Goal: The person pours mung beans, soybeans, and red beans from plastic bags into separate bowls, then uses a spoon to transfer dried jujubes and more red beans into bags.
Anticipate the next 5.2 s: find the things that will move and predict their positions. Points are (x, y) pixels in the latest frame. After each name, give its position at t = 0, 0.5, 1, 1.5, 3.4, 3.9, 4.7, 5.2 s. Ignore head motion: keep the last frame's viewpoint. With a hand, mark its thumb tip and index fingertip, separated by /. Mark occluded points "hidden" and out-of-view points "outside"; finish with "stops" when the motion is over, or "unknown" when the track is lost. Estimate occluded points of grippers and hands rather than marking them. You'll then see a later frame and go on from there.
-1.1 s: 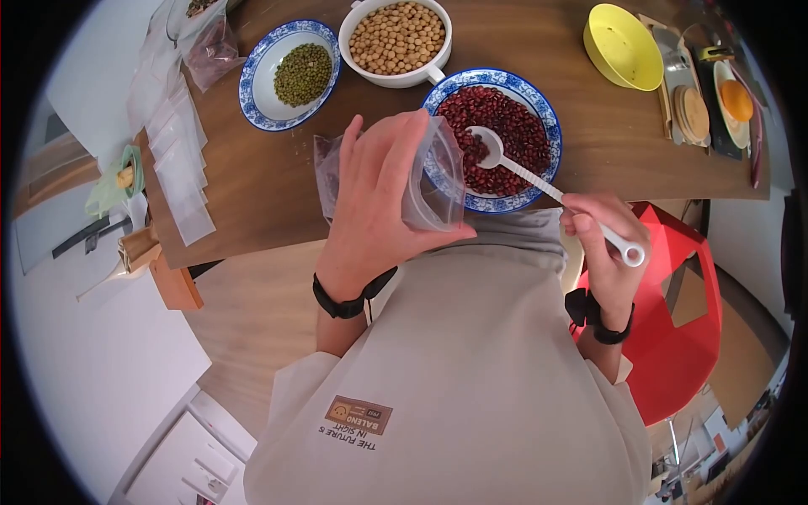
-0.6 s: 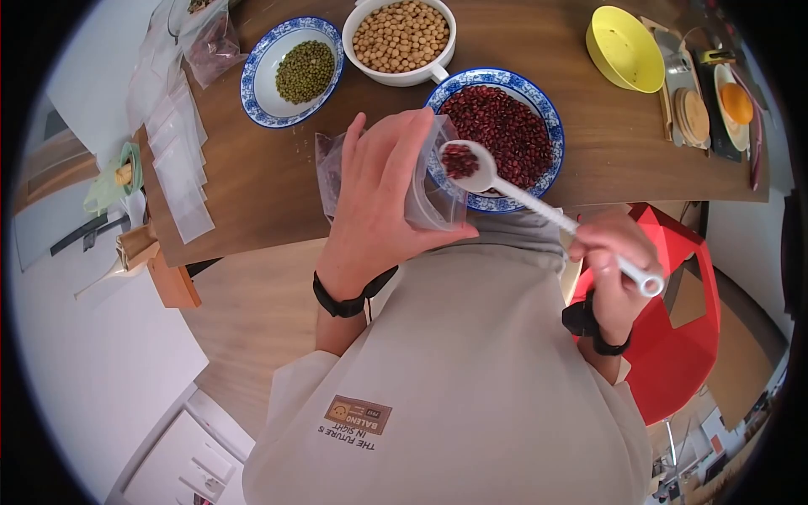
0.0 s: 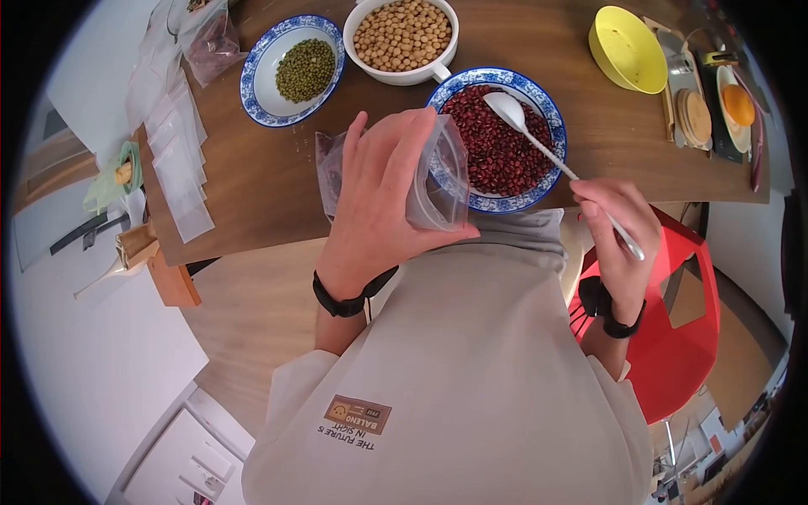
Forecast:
white long-handled plastic spoon: (558, 163) (569, 179) (505, 238) (550, 215) (561, 204) (569, 179) (553, 211) (572, 166)
right hand: (583, 204)/(580, 185) (615, 208)/(601, 195) (542, 285)/(531, 267) (571, 269)/(567, 240) (613, 234)/(602, 215) (586, 241)/(585, 223) (604, 251)/(592, 230) (591, 223)/(590, 205)

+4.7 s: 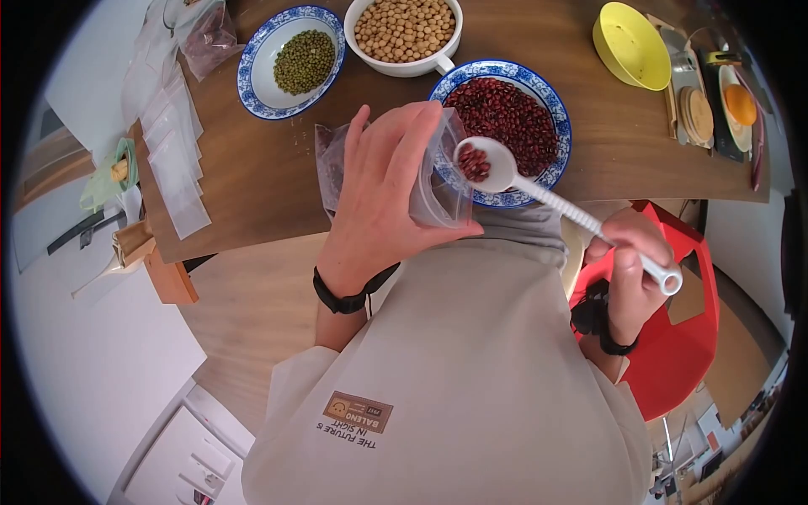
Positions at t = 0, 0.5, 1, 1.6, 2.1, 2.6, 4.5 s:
white long-handled plastic spoon: (561, 206) (579, 160) (562, 176) (510, 238) (555, 178) (568, 194) (577, 166)
right hand: (612, 247)/(599, 226) (597, 218)/(597, 201) (589, 205)/(582, 188) (543, 287)/(537, 269) (577, 216)/(576, 197) (606, 231)/(599, 216) (598, 220)/(595, 202)

